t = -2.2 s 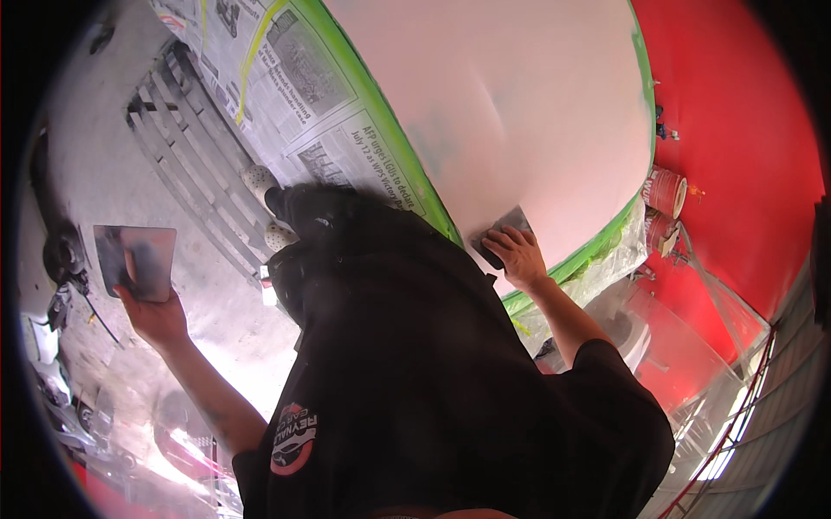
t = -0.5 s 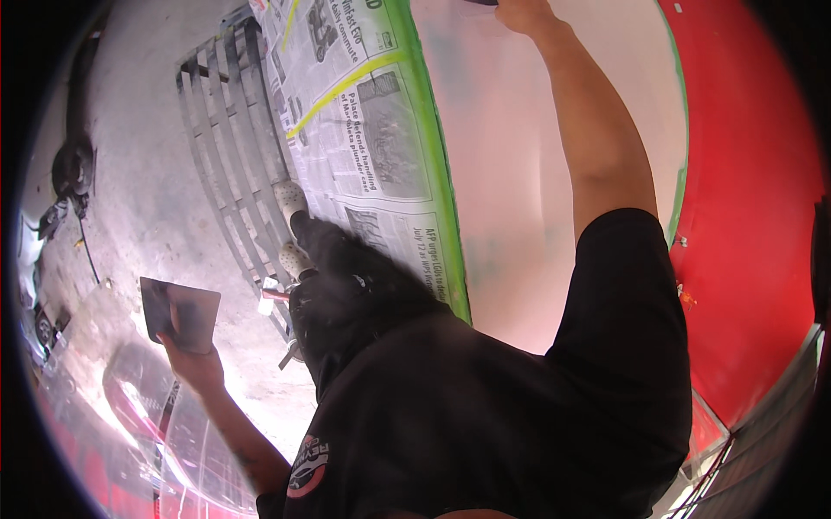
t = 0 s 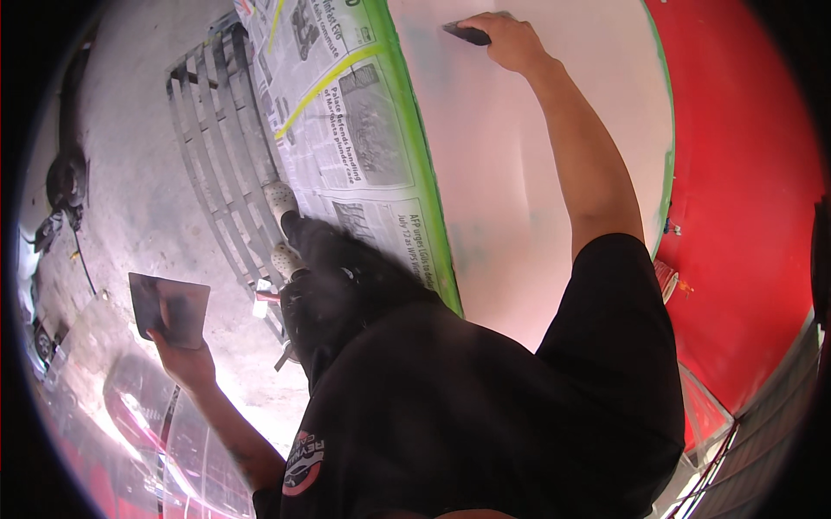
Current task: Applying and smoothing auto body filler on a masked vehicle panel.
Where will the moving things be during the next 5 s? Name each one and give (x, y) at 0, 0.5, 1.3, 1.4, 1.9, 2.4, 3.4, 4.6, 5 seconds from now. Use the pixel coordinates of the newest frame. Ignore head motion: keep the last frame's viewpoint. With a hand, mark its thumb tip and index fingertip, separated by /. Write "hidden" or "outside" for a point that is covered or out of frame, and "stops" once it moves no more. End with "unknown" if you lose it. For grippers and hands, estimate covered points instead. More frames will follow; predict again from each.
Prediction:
large metal filler plate: (169, 309) (166, 312) (162, 311) (161, 311) (156, 300) (163, 289) (247, 224) (226, 237) (220, 244)
small black-handled filler spreader: (469, 32) (495, 85) (512, 192) (513, 207) (514, 270) (514, 312) (431, 41) (462, 30) (481, 106)
left hand: (149, 333)/(157, 309) (151, 334)/(151, 314) (143, 338)/(150, 307) (142, 339)/(149, 305) (134, 331)/(144, 294) (137, 319)/(148, 282) (208, 231)/(228, 205) (182, 245)/(203, 219) (177, 258)/(197, 229)
right hand: (502, 40)/(466, 22) (517, 107)/(481, 83) (526, 214)/(500, 194) (526, 229)/(501, 209) (521, 291)/(502, 272) (514, 331)/(501, 315) (426, 53)/(383, 16) (484, 44)/(452, 27) (499, 126)/(469, 105)

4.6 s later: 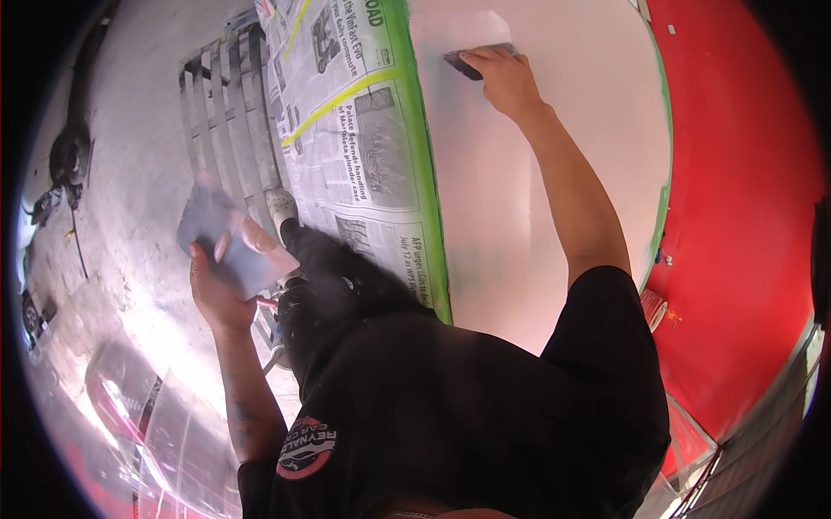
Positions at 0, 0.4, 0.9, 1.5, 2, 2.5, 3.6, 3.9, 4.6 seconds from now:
large metal filler plate: (234, 243) (227, 249) (217, 261) (206, 276) (308, 258) (303, 243) (208, 266) (204, 278) (187, 308)
small black-handled filler spreader: (476, 60) (488, 137) (493, 229) (490, 320) (493, 318) (517, 116) (528, 122) (535, 175) (536, 271)
right hand: (496, 75)/(467, 56) (503, 157)/(477, 134) (502, 252)/(481, 230) (492, 339)/(478, 318) (494, 336)/(490, 311) (533, 135)/(512, 106) (548, 144)/(520, 120) (550, 196)/(526, 174) (543, 288)/(526, 271)

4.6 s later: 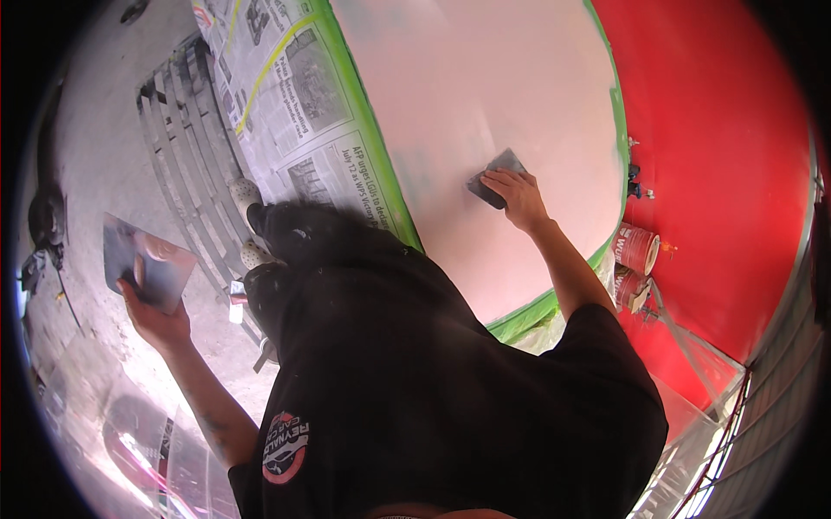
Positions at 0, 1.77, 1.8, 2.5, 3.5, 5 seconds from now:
large metal filler plate: (147, 263) (170, 264) (168, 262) (125, 222) (77, 302) hidden
small black-handled filler spreader: (497, 178) outside outside (515, 191) (434, 171) outside
left hand: (120, 287)/(129, 265) (162, 267)/(148, 278) (158, 265)/(147, 277) (149, 241)/(101, 230) (81, 311)/(72, 310) unknown
right hand: (510, 194)/(487, 179) outside (463, 3)/outside (523, 209)/(505, 192) (444, 191)/(431, 164) outside

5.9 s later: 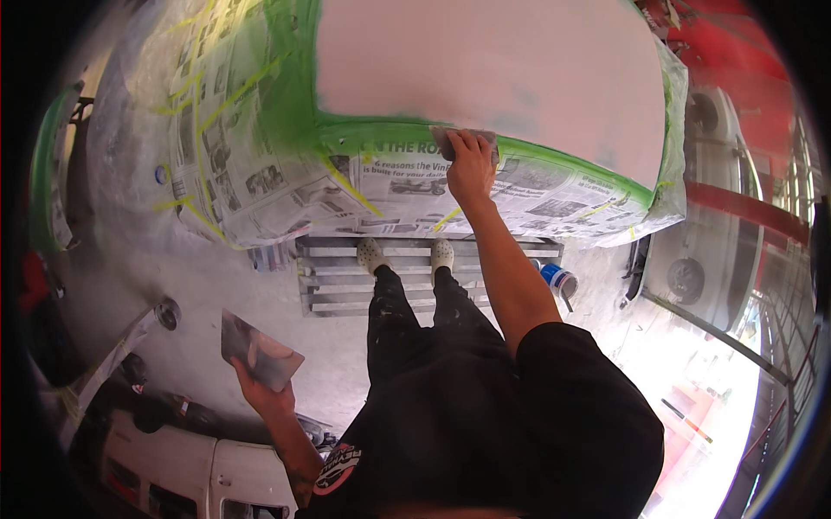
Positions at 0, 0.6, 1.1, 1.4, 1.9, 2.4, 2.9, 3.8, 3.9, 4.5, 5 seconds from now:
large metal filler plate: (260, 352) (413, 252) (436, 291) (462, 363) (510, 376) (521, 350) (598, 279) (652, 264) (648, 273) (521, 309) (502, 376)
small black-handled filler spreader: (462, 144) (480, 278) (624, 202) (633, 127) (620, 121) (620, 179) (647, 242) (690, 331) (668, 303) (642, 192) (637, 104)
left hand: (229, 362)/(242, 340) (373, 245)/(399, 227) (420, 296)/(425, 277) (459, 376)/(448, 357) (513, 385)/(492, 367) (524, 360)/(508, 340) (597, 283)/(593, 268) (651, 262)/(655, 258) (648, 268)/(650, 261) (515, 320)/(515, 298) (501, 387)/(491, 374)
right hand: (460, 160)/(452, 135) (469, 317)/(473, 278) (624, 217)/(625, 201) (638, 141)/(634, 128) (631, 132)/(621, 120) (620, 189)/(617, 177) (648, 250)/(651, 232) (671, 347)/(693, 343) (654, 317)/(671, 312) (644, 202)/(642, 191) (644, 116)/(637, 106)

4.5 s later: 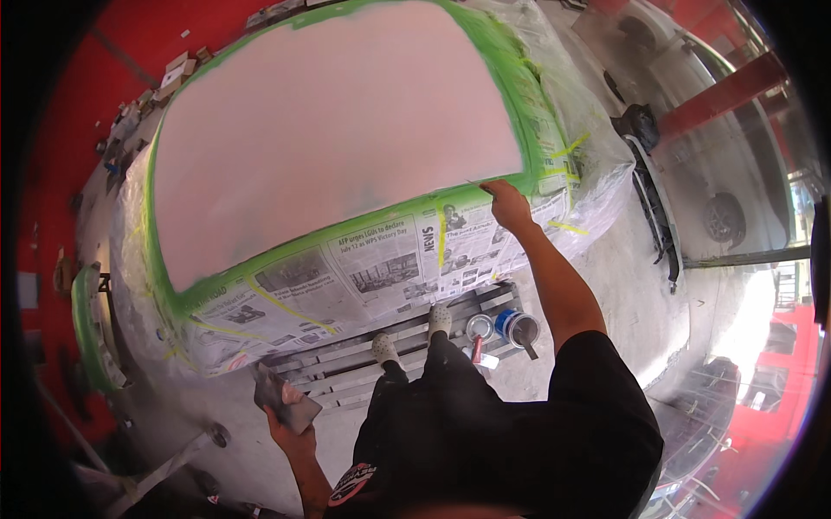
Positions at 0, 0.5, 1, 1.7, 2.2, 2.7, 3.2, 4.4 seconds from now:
large metal filler plate: (286, 398) (319, 459) (317, 398) (252, 343) (196, 316) (194, 250) (173, 206) (174, 214)
small black-handled filler spreader: (486, 187) (444, 89) (470, 140) (363, 327) (298, 310) (219, 271) (219, 150) (252, 78)
left hand: (264, 407)/(276, 389) (300, 467)/(305, 456) (294, 415)/(304, 392) (234, 353)/(242, 339) (179, 323)/(191, 310) (186, 255)/(201, 251) (160, 223)/(171, 209) (162, 227)/(169, 215)
right hand: (497, 196)/(484, 185) (461, 93)/(448, 90) (488, 143)/(471, 136) (365, 332)/(361, 315) (301, 318)/(300, 305) (229, 274)/(213, 270) (221, 157)/(216, 142) (255, 74)/(253, 71)

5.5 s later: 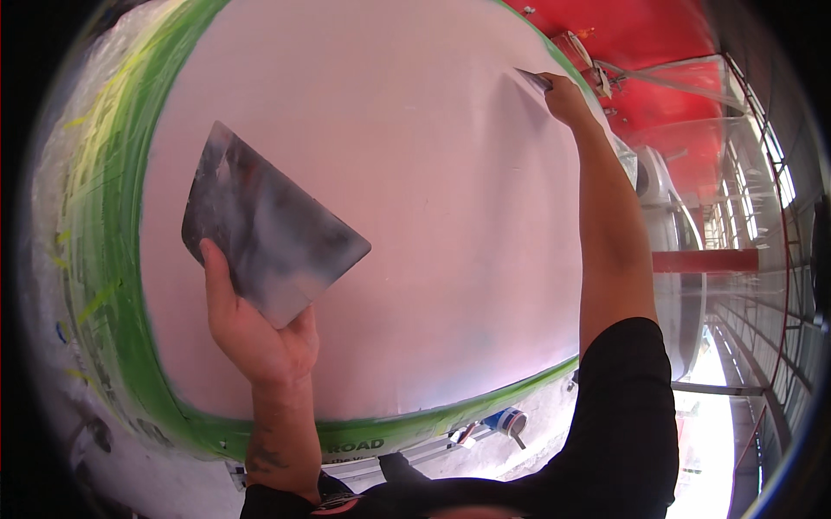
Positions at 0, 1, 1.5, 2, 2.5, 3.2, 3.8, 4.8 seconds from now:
large metal filler plate: (270, 223) (263, 226) (271, 236) (278, 233) (387, 241) (339, 226) (383, 248) (302, 221)
small black-handled filler spreader: (535, 80) (556, 140) (543, 102) (534, 190) (537, 224) (464, 320) (538, 267) (486, 65)
left hand: (202, 240)/(235, 208) (198, 243)/(227, 210) (199, 254)/(231, 218) (203, 252)/(240, 213) (352, 250)/(380, 225) (264, 235)/(313, 198) (356, 259)/(386, 251) (237, 228)/(264, 204)
right hand: (553, 91)/(537, 75) (572, 154)/(556, 133) (562, 119)/(545, 100) (557, 209)/(537, 179) (547, 247)/(533, 205) (475, 344)/(434, 335) (539, 289)/(515, 250) (514, 76)/(487, 63)

